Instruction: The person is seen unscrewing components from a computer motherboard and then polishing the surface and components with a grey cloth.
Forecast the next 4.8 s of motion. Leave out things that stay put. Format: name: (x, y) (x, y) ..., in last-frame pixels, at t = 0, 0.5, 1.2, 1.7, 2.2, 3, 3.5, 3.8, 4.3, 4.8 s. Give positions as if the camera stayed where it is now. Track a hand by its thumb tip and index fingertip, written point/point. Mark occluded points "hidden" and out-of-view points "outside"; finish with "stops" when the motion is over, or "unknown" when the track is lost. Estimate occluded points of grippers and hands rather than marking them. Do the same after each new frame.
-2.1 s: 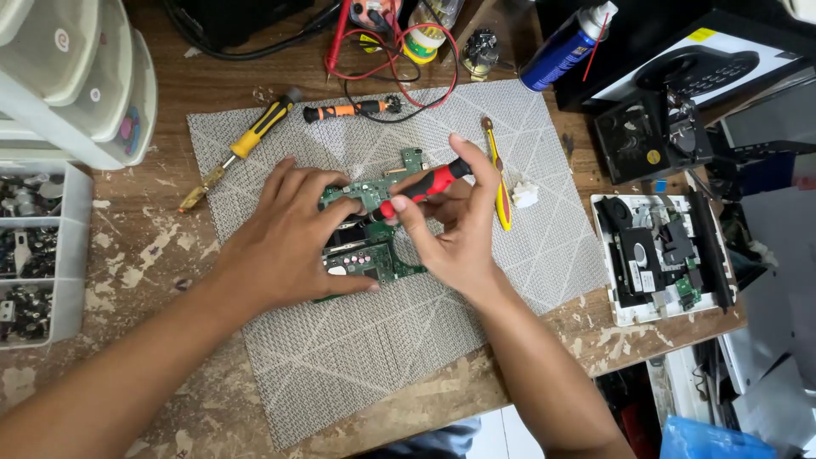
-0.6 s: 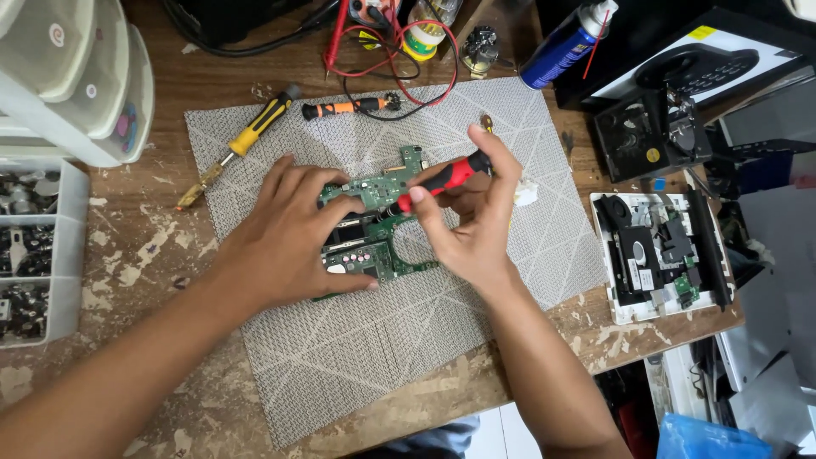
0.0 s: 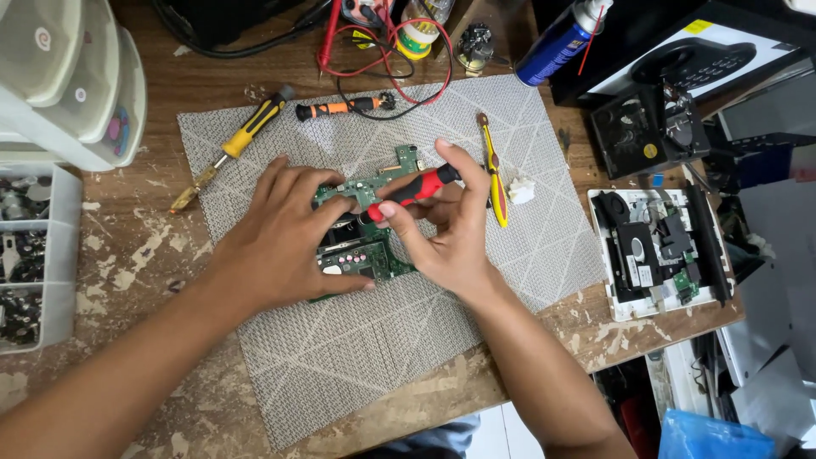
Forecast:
red and black screwdriver: (413, 193) (429, 182) (438, 180) (412, 192) (430, 183) (440, 181) (431, 182) (429, 182) (424, 185) (408, 193)
right hand: (384, 208)/(436, 149) (402, 194)/(453, 137) (408, 190)/(465, 135) (384, 208)/(435, 149) (403, 191)/(456, 135) (410, 187)/(470, 135) (403, 191)/(456, 136) (403, 191)/(455, 138) (396, 194)/(449, 139) (380, 210)/(432, 149)

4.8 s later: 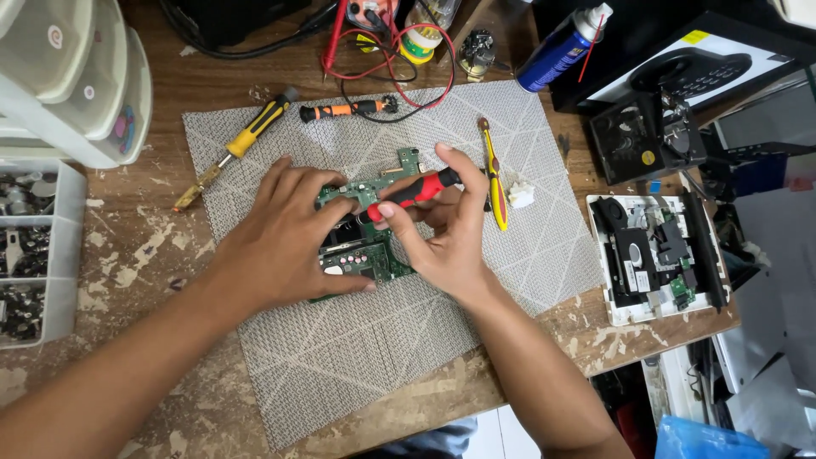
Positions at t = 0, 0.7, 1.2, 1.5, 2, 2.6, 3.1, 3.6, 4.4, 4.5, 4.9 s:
red and black screwdriver: (412, 195) (450, 186) (445, 189) (441, 191) (427, 191) (420, 193) (430, 141) (318, 106) (315, 164) (311, 170) (304, 188)
green motherboard: (361, 235) (362, 232) (363, 233) (362, 232) (361, 233) (362, 232) (359, 229) (301, 232) (282, 241) stops
left hand: (368, 298)/(349, 207) (352, 236)/(353, 205) (351, 238)/(351, 204) (352, 241)/(351, 202) (331, 220)/(346, 205) (328, 226)/(347, 205) (362, 310)/(362, 198) (321, 303)/(294, 197) (245, 253)/(233, 220) (244, 253)/(233, 225) (223, 245)/(215, 226)
right hand: (384, 211)/(436, 152) (420, 187)/(481, 141) (418, 190)/(475, 143) (411, 195)/(467, 144) (402, 196)/(454, 144) (392, 203)/(442, 146) (403, 144)/(463, 76) (298, 123)/(327, 29) (302, 180)/(305, 137) (297, 188)/(304, 150) (295, 207)/(300, 165)

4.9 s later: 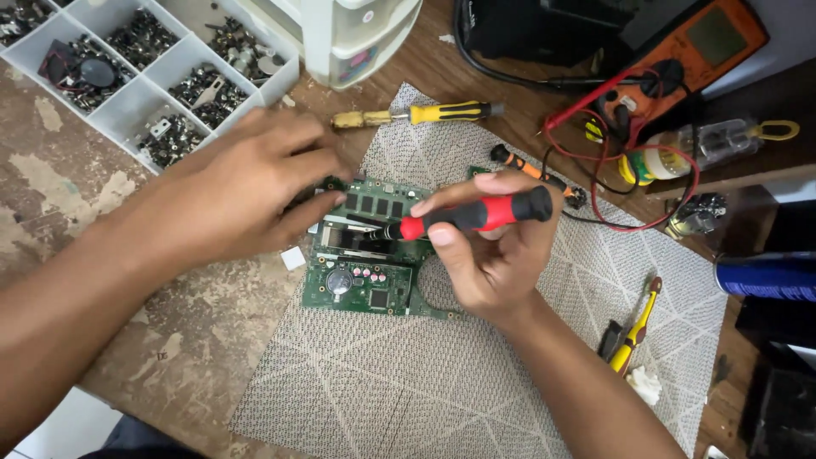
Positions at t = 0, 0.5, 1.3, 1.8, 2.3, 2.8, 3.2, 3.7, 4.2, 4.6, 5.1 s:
red and black screwdriver: (464, 217) (453, 216) (485, 220) (457, 230) (439, 267) (430, 260) (436, 239) (459, 241) (441, 233) (428, 241) (494, 218)
left hand: (340, 205)/(348, 184) (326, 217)/(330, 226) (342, 266)/(348, 238) (351, 290)/(359, 233) (350, 290)/(360, 237) (352, 287)/(359, 235) (351, 286)/(362, 235) (353, 281)/(364, 252) (344, 262)/(364, 253) (334, 236)/(342, 249) (336, 225)/(357, 229)
right hand: (439, 227)/(482, 193) (425, 224)/(465, 197) (458, 227)/(532, 149) (439, 244)/(490, 174) (418, 274)/(456, 229) (403, 268)/(420, 223) (393, 260)/(423, 216) (431, 252)/(454, 212) (415, 253)/(419, 211) (382, 260)/(401, 243) (461, 235)/(470, 194)

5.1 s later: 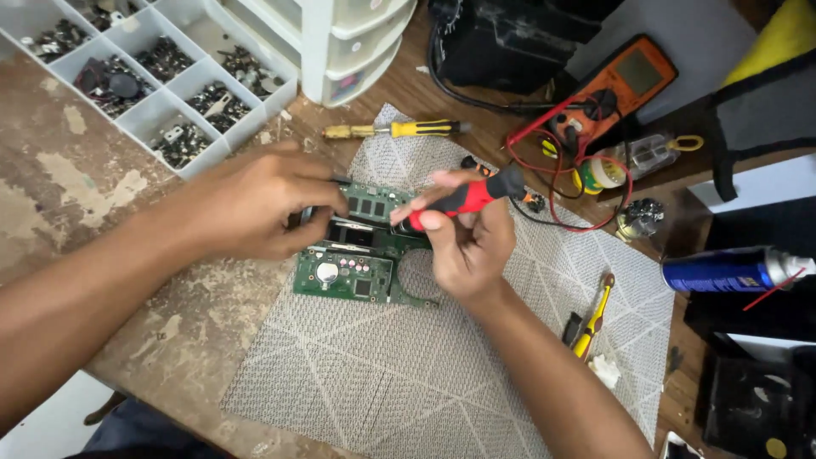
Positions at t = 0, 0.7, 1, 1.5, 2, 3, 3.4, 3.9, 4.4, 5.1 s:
red and black screwdriver: (458, 201) (429, 199) (416, 195) (396, 191) (500, 229) (502, 229) (497, 232) (501, 239) (574, 232) (550, 231)
green motherboard: (370, 241) (367, 239) (363, 240) (356, 240) (413, 238) (416, 248) (416, 249) (417, 249) stops
left hand: (326, 216)/(344, 220) (315, 307)/(377, 183) (315, 310)/(377, 196) (300, 311)/(358, 204) (345, 278)/(442, 191) (398, 271)/(436, 222) (394, 265)/(429, 222) (401, 243)/(428, 221) (388, 237)/(439, 232) (395, 274)/(427, 242)
right hand: (431, 215)/(439, 183) (396, 223)/(407, 189) (388, 210)/(388, 188) (359, 206)/(373, 185) (473, 221)/(487, 198) (462, 229)/(476, 206) (456, 233)/(470, 211) (458, 238)/(474, 219) (532, 234)/(526, 223) (514, 228)/(511, 227)

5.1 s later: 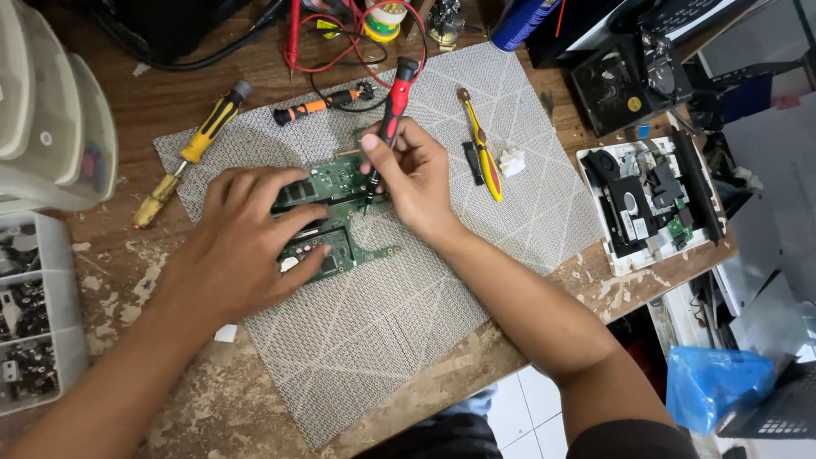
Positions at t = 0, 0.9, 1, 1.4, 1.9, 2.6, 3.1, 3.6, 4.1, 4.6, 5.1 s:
red and black screwdriver: (391, 120) (375, 169) (382, 162) (423, 101) (427, 139) (426, 124) stops
green motherboard: (321, 218) (320, 213) (320, 212) (326, 209) (327, 212) (339, 191) (328, 192) (331, 185) (329, 181) (312, 180) (312, 185)
left hand: (325, 257)/(321, 212) (325, 251)/(320, 207) (323, 254)/(320, 208) (341, 276)/(333, 196) (338, 288)/(337, 190) (352, 275)/(337, 199) (316, 219)/(300, 230) (283, 215)/(283, 255) (296, 213)/(285, 243) (290, 206)/(278, 235) (307, 206)/(277, 213)
right hand: (367, 142)/(366, 140) (343, 203)/(347, 190) (353, 199)/(347, 180) (406, 127)/(401, 104) (423, 150)/(400, 120) (384, 158)/(370, 157) (401, 149)/(386, 149) (403, 140)/(383, 139) (401, 146)/(382, 143) (382, 148)/(369, 155) (377, 163)/(365, 169)

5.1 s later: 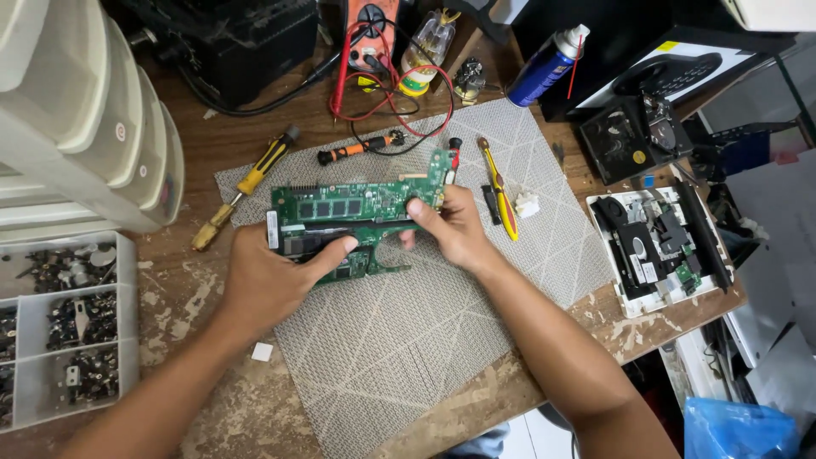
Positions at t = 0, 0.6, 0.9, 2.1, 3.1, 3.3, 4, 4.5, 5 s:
green motherboard: (354, 223) (349, 248) (350, 244) (356, 219) (356, 246) (359, 265) (368, 269) stops
grey and yellow cloth: (478, 10) (478, 10) (478, 10) (478, 10) (623, 95) (654, 113) (480, 285) stops
left hand: (351, 241)/(324, 246) (319, 230)/(320, 224) (332, 277)/(322, 218) (306, 223)/(295, 211) (313, 233)/(280, 197) (323, 242)/(321, 237) (349, 256)/(342, 255) (352, 265)/(342, 237) (355, 264)/(344, 238)
right hand: (411, 205)/(399, 210) (420, 263)/(402, 250) (412, 243)/(405, 232) (461, 197)/(438, 175) unknown

